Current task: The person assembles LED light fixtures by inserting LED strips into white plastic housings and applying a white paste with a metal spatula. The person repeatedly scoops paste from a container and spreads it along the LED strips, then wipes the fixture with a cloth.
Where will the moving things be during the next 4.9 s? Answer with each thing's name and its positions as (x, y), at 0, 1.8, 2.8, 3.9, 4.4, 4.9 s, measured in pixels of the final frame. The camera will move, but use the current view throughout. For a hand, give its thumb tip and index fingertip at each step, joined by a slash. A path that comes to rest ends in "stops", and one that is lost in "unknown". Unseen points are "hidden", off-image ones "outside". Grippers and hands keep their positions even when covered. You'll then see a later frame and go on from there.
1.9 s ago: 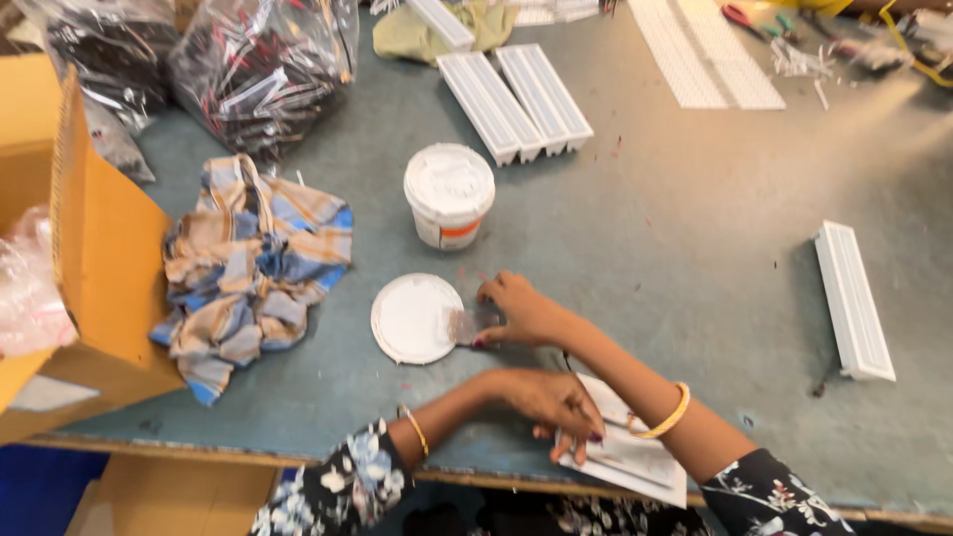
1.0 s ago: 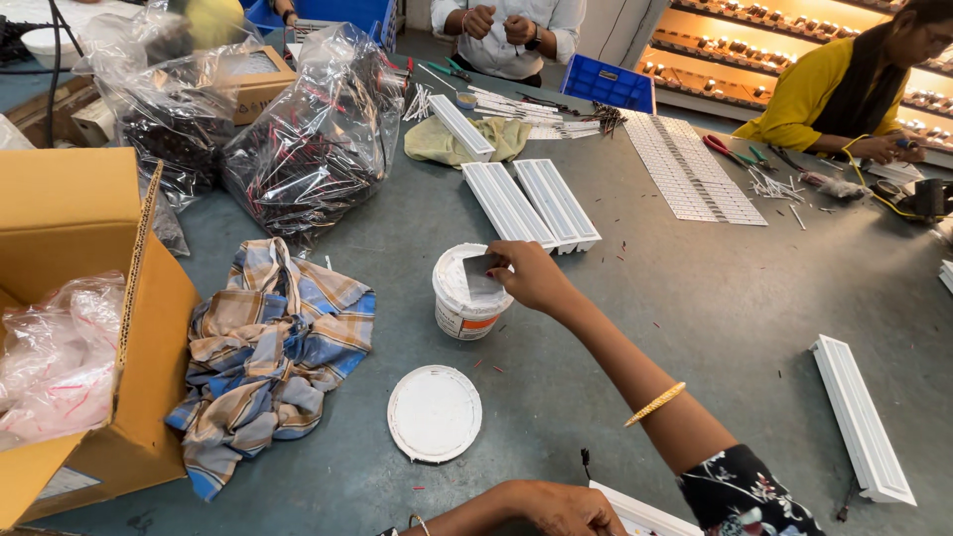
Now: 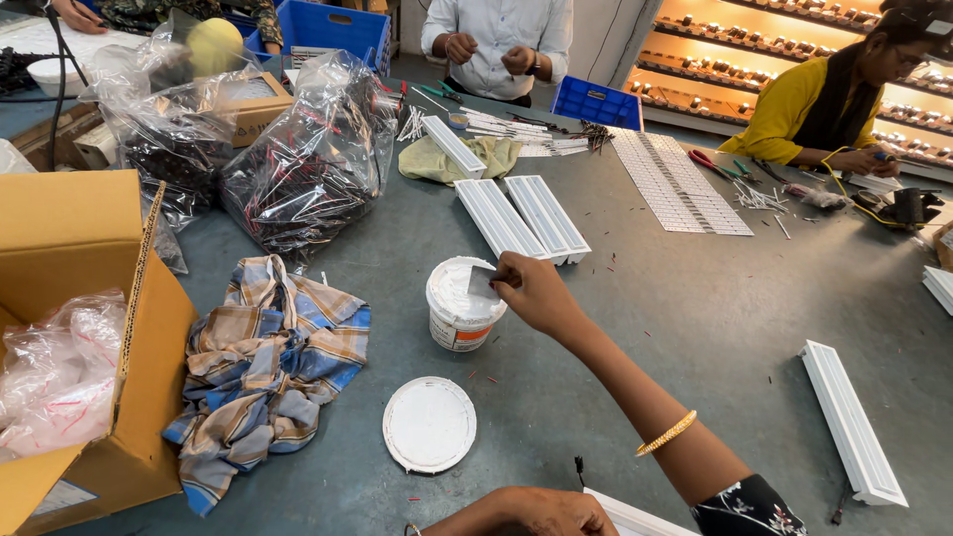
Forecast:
flat metal spatula: (485, 283) (482, 316) (519, 304) (511, 330) (595, 364) outside
right hand: (497, 285)/(502, 280) (497, 333)/(494, 329) (534, 300)/(539, 290) (526, 351)/(528, 340) (613, 374)/(607, 362) outside

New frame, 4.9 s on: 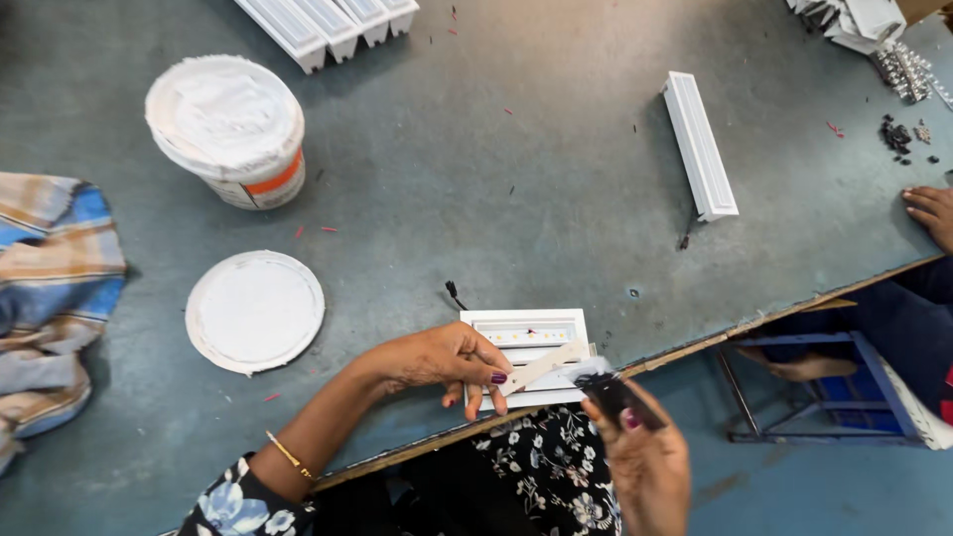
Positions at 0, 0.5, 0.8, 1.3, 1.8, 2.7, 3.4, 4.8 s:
flat metal spatula: (614, 395) (555, 388) (552, 388) (570, 389) (566, 373) (552, 389) (626, 355) (597, 355)
left hand: (499, 379)/(511, 388) (505, 382)/(516, 395) (508, 383)/(518, 398) stops
right hand: (634, 412)/(617, 382) (576, 419)/(566, 401) (571, 422)/(557, 399) (595, 416)/(573, 395) (602, 403)/(573, 378) (581, 426)/(559, 398) (634, 361)/(645, 330) (620, 390)/(604, 371)

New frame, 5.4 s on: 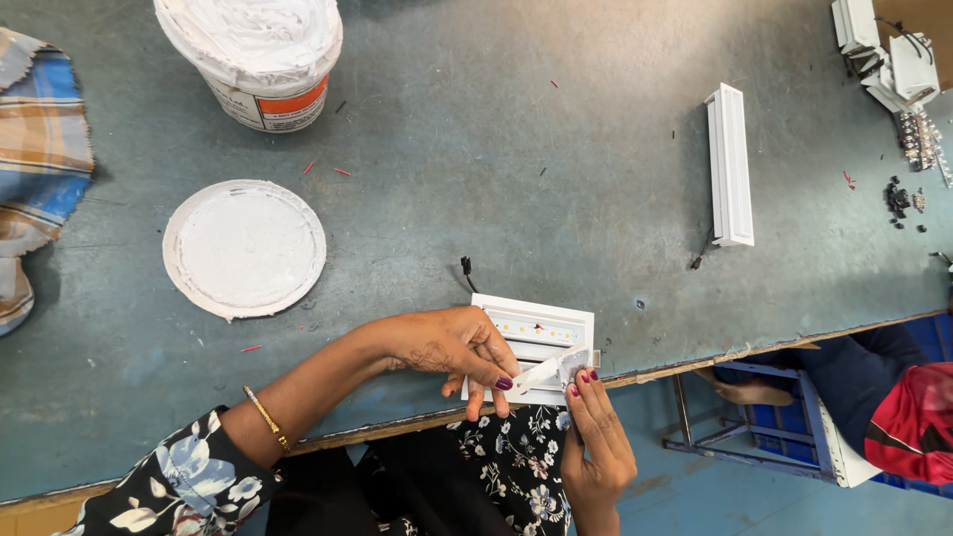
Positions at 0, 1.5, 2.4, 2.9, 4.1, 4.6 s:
flat metal spatula: (578, 374) (610, 384) (629, 369) (610, 362) (580, 396) (571, 411)
left hand: (505, 381)/(513, 386) (515, 388)/(520, 394) (518, 387)/(523, 393) (520, 386)/(524, 392) (519, 392)/(534, 394) (523, 385)/(538, 387)
right hand: (575, 411)/(572, 385) (607, 393)/(618, 369) (628, 372)/(636, 351) (609, 368)/(617, 350) (583, 412)/(584, 378) (585, 431)/(581, 398)

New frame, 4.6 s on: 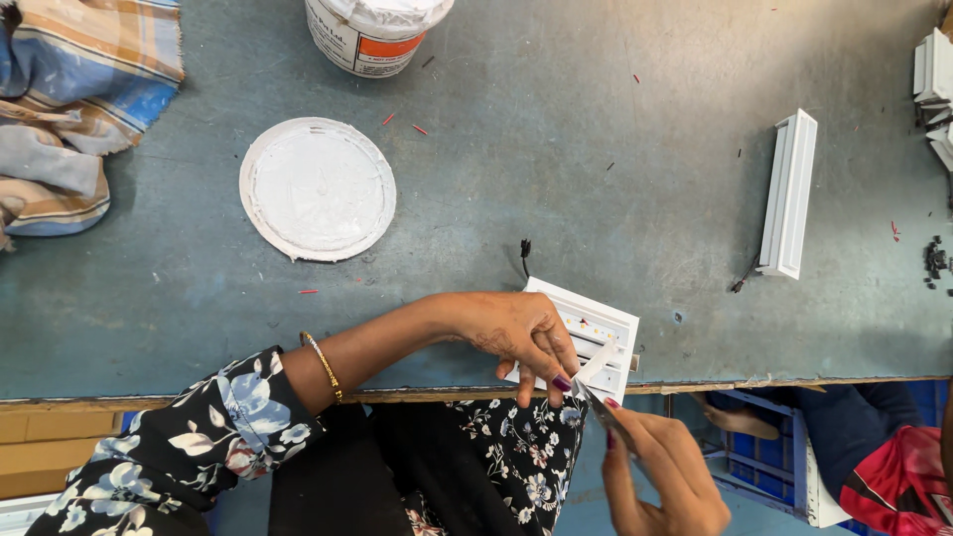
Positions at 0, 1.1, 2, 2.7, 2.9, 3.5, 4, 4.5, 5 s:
flat metal spatula: (605, 415) (580, 408) (599, 410) (674, 393) (678, 390) (648, 394) (628, 396) (621, 406) (616, 421)
right hand: (614, 437)/(618, 405) (573, 429)/(582, 428) (609, 429)/(612, 429) (680, 401)/(695, 383) (684, 392)/(709, 377) (652, 409)/(666, 428) (625, 410)/(636, 431) (616, 422)/(623, 441) (607, 433)/(615, 453)

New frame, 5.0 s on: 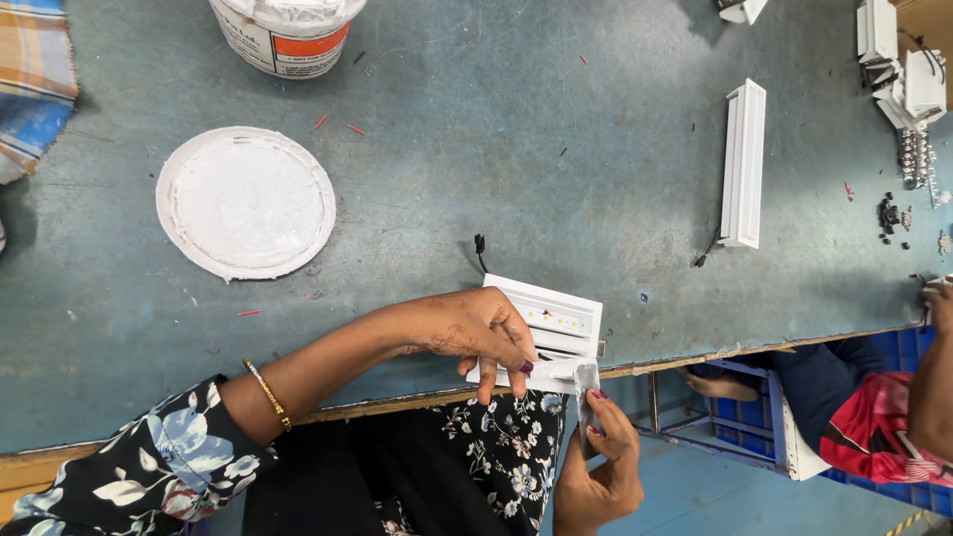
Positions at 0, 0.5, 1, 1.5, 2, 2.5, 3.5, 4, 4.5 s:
flat metal spatula: (588, 405) (581, 409) (623, 405) (572, 408) (570, 403) (561, 419) (598, 417) (527, 210) (355, 216)
narrow white LED strip: (558, 368) (558, 368) (565, 363) (563, 363) (566, 361) (563, 373) (564, 366) (557, 356) (557, 348)
left hand: (524, 365)/(526, 373) (526, 365)/(526, 372) (529, 369)/(531, 375) (524, 364)/(535, 367) (527, 365)/(533, 370) (527, 366)/(532, 373) (530, 357)/(529, 367) (532, 348)/(534, 354) (530, 343)/(532, 348)
right hand: (581, 417)/(589, 437) (563, 424)/(575, 439) (630, 421)/(644, 431) (567, 426)/(585, 436) (570, 422)/(585, 437) (554, 441)/(565, 456) (600, 440)/(609, 448) (555, 202)/(559, 173) (418, 201)/(424, 151)

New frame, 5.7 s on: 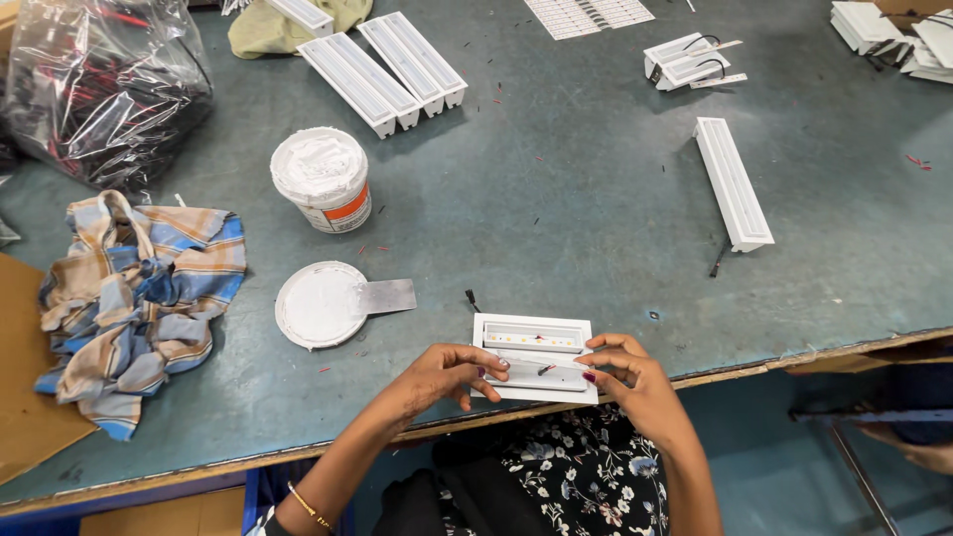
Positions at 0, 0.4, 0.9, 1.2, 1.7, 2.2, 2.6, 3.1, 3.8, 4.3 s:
left hand: (477, 372)/(500, 371) (469, 357)/(481, 342) (483, 353)/(481, 333) (486, 353)/(480, 335) (498, 359)/(484, 332) (500, 364)/(485, 327) (488, 368)/(480, 327) (492, 363)/(476, 327) (489, 378)/(491, 344) (490, 382)/(492, 351)
right hand: (589, 377)/(577, 364) (589, 368)/(576, 361) (588, 365)/(577, 365) (590, 365)/(579, 364) (589, 362)/(578, 364) (590, 362)/(580, 365) (593, 362)/(582, 364) (586, 375)/(575, 370) (588, 382)/(591, 369) (602, 396)/(591, 373)

